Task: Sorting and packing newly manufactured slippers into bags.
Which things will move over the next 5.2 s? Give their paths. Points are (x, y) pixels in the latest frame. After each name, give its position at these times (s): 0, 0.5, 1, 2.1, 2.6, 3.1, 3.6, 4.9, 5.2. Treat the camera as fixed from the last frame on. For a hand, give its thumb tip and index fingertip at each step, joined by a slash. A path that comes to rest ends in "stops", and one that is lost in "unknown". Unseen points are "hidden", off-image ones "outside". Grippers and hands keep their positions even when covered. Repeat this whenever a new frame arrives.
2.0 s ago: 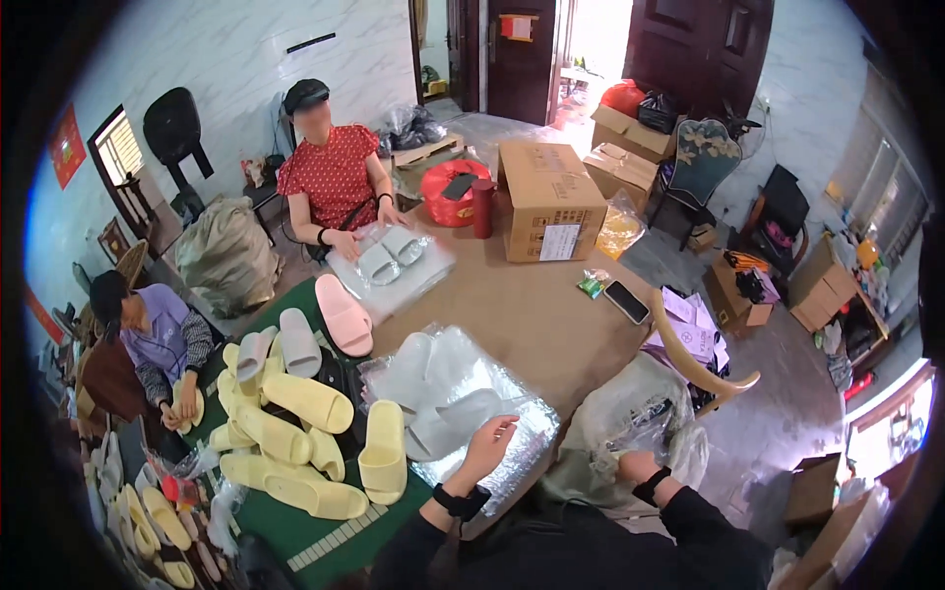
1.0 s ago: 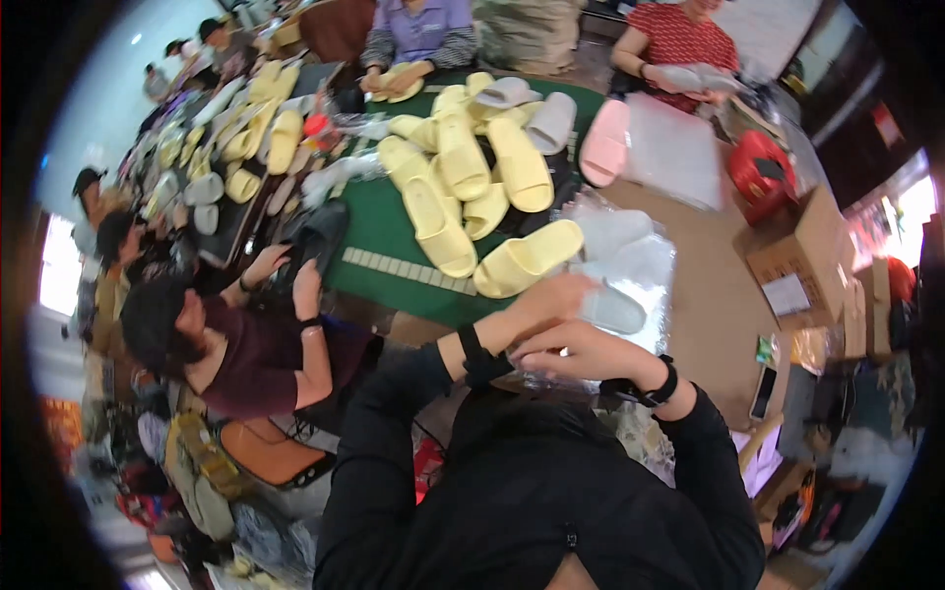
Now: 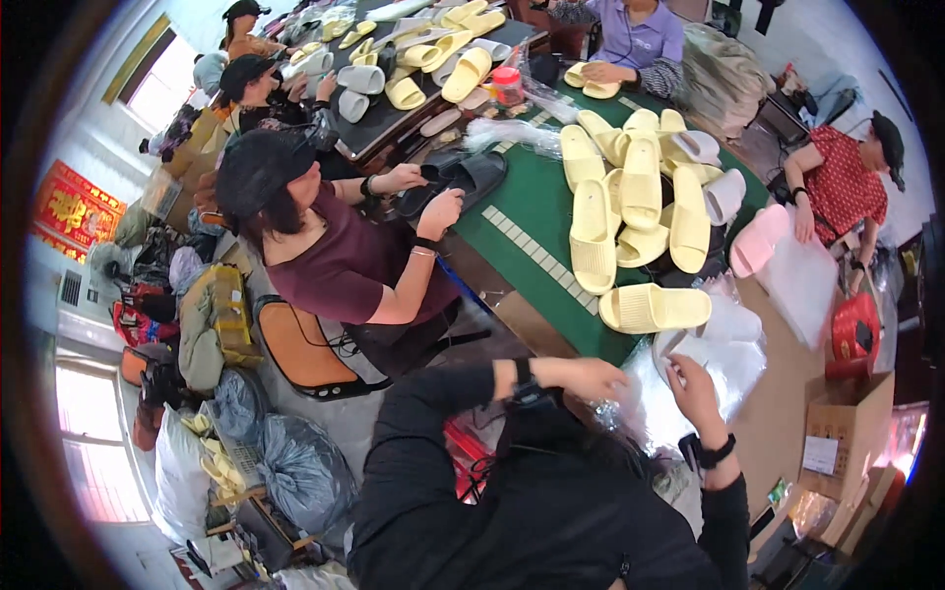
yellow slipper: (592, 237) (592, 237) (589, 230) (646, 331) (719, 408) (743, 461) (699, 365) (598, 271) (598, 271)
yellow slipper: (654, 308) (654, 308) (654, 308) (652, 391) (660, 445) (696, 459) (647, 382) (547, 272) (547, 272)
left hand: (618, 398)/(622, 383) (569, 324)/(572, 326) (613, 298)/(617, 270) (628, 367)/(625, 367) (691, 429)/(697, 428) (636, 400)/(653, 390) (628, 410)/(640, 402) (613, 412)/(627, 409) (617, 413)/(626, 410)
right hand: (670, 371)/(671, 357) (673, 389)/(675, 376) (648, 355)/(660, 335) (663, 397)/(676, 367) (677, 430)/(678, 426) (730, 462)/(728, 455) (698, 374)/(679, 366) (695, 346)/(724, 335) (704, 344)/(710, 342)

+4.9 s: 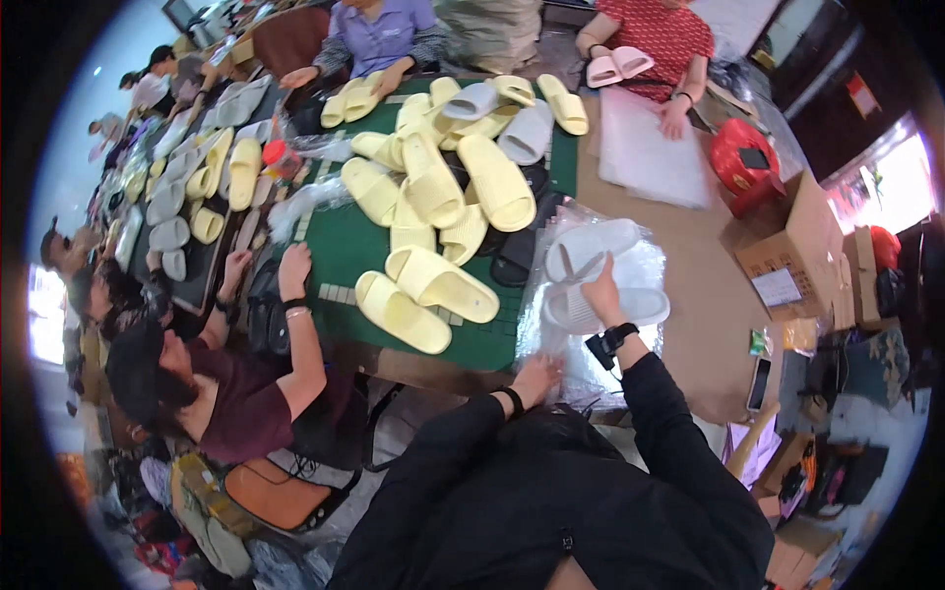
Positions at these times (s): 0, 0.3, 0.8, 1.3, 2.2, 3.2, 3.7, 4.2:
pair of gray slippers: (600, 279) (592, 281) (617, 313) (604, 328) (608, 322) (631, 367) (618, 387) (617, 384)
left hand: (548, 386)/(559, 375) (553, 384)/(559, 376) (555, 388)/(572, 374) (561, 385)/(564, 378) (557, 392)/(565, 389) (568, 362)/(574, 348) (560, 352)/(573, 342) (566, 344)/(574, 334)
right hand: (583, 287)/(608, 258) (594, 277)/(601, 269) (640, 315)/(630, 316) (606, 343)/(610, 334) (605, 340)/(619, 318) (651, 369)/(638, 365) (637, 383)/(627, 384) (633, 385)/(623, 383)

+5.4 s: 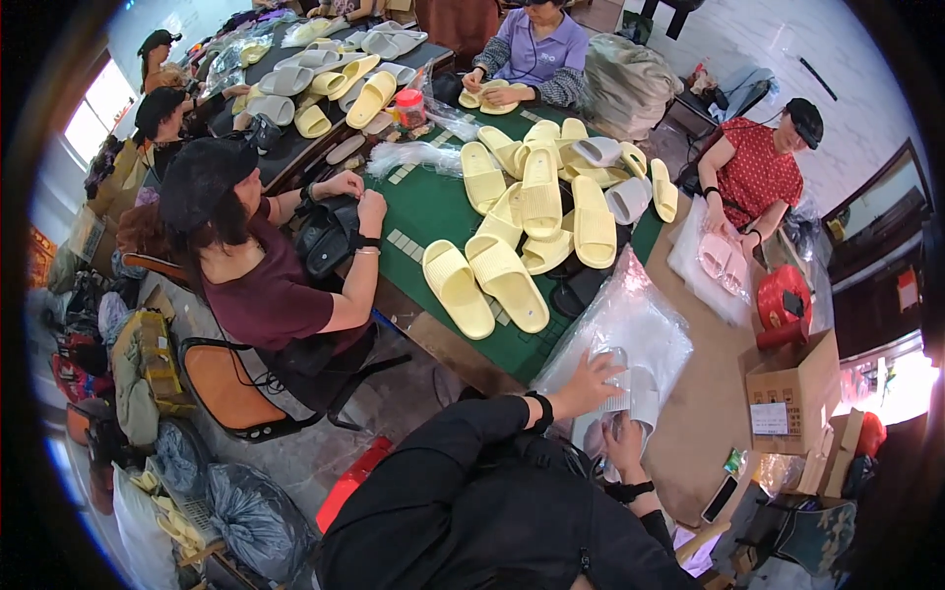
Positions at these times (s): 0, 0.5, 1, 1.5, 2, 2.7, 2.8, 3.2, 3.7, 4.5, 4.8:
pair of gray slippers: (620, 398) (625, 383) (634, 382) (617, 392) (613, 374) (613, 374) (613, 374) (616, 375) (624, 368) (696, 388) (696, 388)
clear plastic bag: (620, 354) (632, 358) (649, 360) (620, 379) (612, 370) (614, 371) (615, 371) (612, 373) (616, 368) (601, 357) (598, 354)
left hand: (610, 394)/(617, 393) (623, 398)/(639, 379) (615, 385)/(625, 356) (562, 412)/(564, 415) (551, 406)/(549, 405) (549, 415)/(543, 409) (548, 414)/(542, 409) (545, 414)/(540, 412) (545, 414)/(539, 413) (534, 415)/(530, 406) (537, 407)/(527, 398)
right hand: (607, 427)/(620, 416) (628, 402)/(636, 395) (639, 395)/(651, 389) (616, 401)/(632, 397) (585, 417)/(596, 407) (559, 424)/(566, 418) (560, 424)/(566, 413) (580, 429)/(584, 434) (567, 426)/(575, 414) (659, 449)/(647, 427) unknown

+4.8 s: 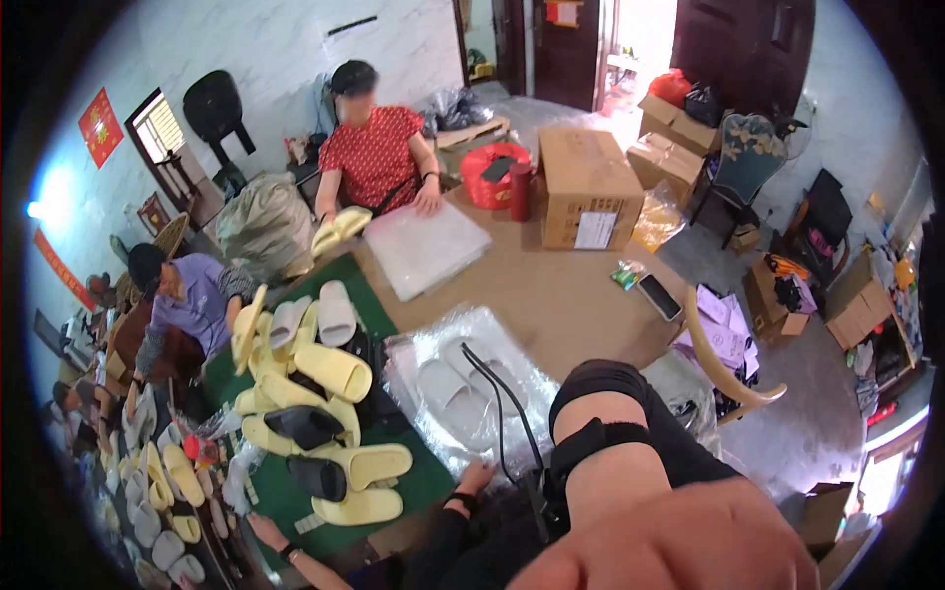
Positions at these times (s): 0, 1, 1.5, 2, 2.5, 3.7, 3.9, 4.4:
pair of gray slippers: (467, 392) (467, 392) (467, 392) (467, 392) (467, 392) (511, 336) (533, 306) (553, 305)
clear plastic bag: (470, 392) (472, 396) (464, 401) (469, 400) (477, 392) (520, 333) (545, 306) (564, 320)
left hand: (499, 466)/(490, 470) (497, 468)/(490, 472) (495, 469)/(487, 473) (494, 470)/(486, 472) (493, 467)/(487, 472) (515, 460)/(521, 462) (509, 481)/(515, 485) (507, 523)/(507, 523)
right hand: outside (727, 572)/(716, 584) outside outside (709, 581)/outside (540, 376)/(541, 356) (556, 352)/(557, 338) (552, 389)/(544, 392)

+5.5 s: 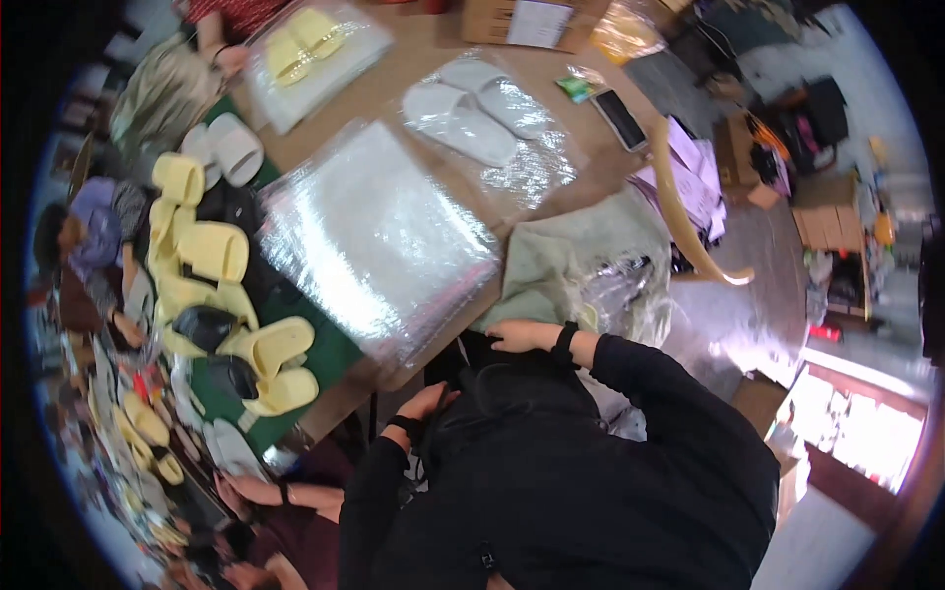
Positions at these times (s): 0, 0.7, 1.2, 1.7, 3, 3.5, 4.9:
pair of gray slippers: (475, 112) (475, 112) (475, 112) (475, 112) (556, 120) (614, 299) hidden
clear plastic bag: (489, 130) (489, 130) (489, 130) (489, 130) (579, 121) (613, 303) hidden
gray-green woven sack: (588, 277) (624, 290) (652, 347) (663, 382) (583, 316) (644, 342) (675, 309)
left hand: (460, 394)/(450, 394) (560, 271)/(537, 233) (546, 230)/(563, 232) (555, 303)/(560, 287) (504, 278)/(508, 277) (525, 246)/(550, 252) (534, 319)/(532, 309)
right hand: (495, 349)/(490, 336) (604, 354)/(611, 362) (685, 425)/(688, 418) (679, 467)/(674, 459) (619, 114)/(617, 110) (660, 325)/(654, 326) (572, 256)/(576, 245)

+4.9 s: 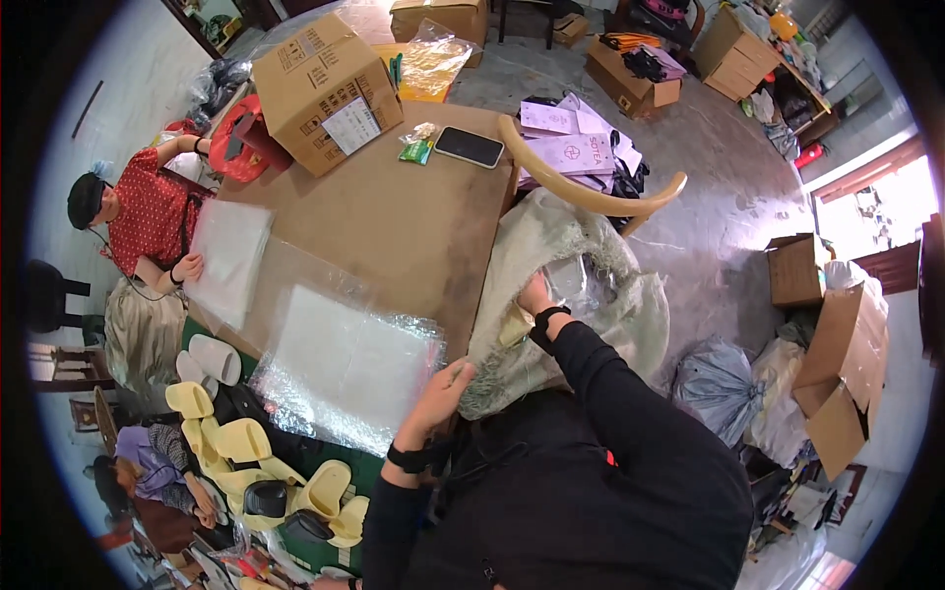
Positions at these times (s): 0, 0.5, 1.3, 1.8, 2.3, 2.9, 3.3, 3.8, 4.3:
yellow slipper: (323, 491) (323, 491) (323, 491) (327, 479) (332, 482) (356, 489) (378, 486) (335, 471) (367, 343)
yellow slipper: (349, 521) (349, 521) (349, 521) (352, 520) (356, 521) (370, 515) (365, 507) (301, 482) (335, 392)
gray-green woven sack: (561, 298) (535, 317) (533, 276) stops
left hand: (479, 370)/(482, 360) (445, 383)/(435, 362) (385, 459)/(367, 461) (354, 477)/(338, 480) (349, 484)/(348, 491) (369, 496)/(359, 499) (390, 490)/(381, 489) (358, 465)/(338, 462) (408, 389)/(391, 384)
right hand: (518, 282)/(517, 269) (509, 305)/(502, 294) (417, 397)/(388, 392) (413, 370)/(389, 365) (423, 409)/(397, 409) (429, 419)/(406, 439) (415, 410)/(391, 411) (407, 415)/(389, 412) (396, 338)/(386, 314)

